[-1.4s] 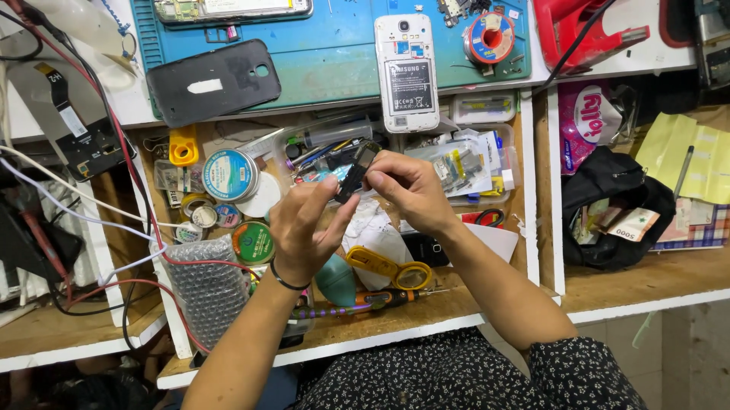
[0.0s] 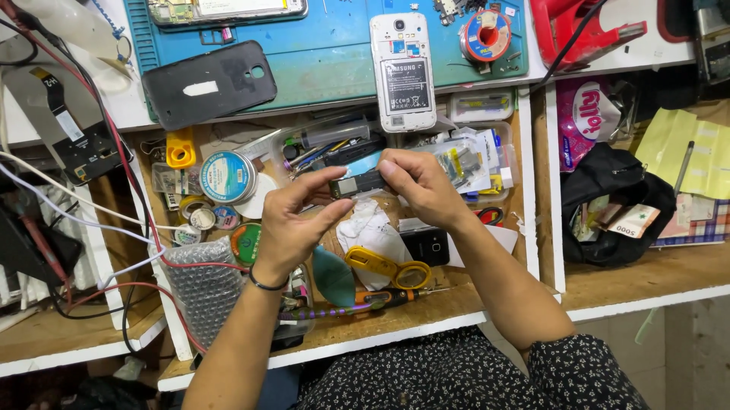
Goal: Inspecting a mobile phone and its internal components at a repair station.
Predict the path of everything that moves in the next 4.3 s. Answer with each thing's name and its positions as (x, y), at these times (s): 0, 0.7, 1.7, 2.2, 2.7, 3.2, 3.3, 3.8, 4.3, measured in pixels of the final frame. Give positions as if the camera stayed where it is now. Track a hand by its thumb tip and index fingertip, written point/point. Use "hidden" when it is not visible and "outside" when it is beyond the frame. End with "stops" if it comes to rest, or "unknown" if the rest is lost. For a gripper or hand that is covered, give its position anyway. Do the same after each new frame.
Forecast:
small black phone component: (360, 182) (359, 186) (359, 181) (358, 179) (355, 181) (359, 167) (354, 170) (348, 168) (344, 168)
left hand: (348, 203)/(336, 163) (332, 187)/(346, 203) (335, 191)/(343, 176) (329, 188)/(336, 174) (325, 184)/(335, 178) (337, 187)/(333, 166) (334, 186)/(329, 162) (326, 181)/(320, 154) (323, 181)/(313, 152)
right hand: (383, 162)/(389, 193) (386, 158)/(400, 204) (379, 163)/(383, 193) (382, 160)/(385, 192) (383, 157)/(375, 192) (389, 158)/(362, 161) (388, 158)/(361, 159) (383, 158)/(361, 169) (378, 160)/(367, 186)

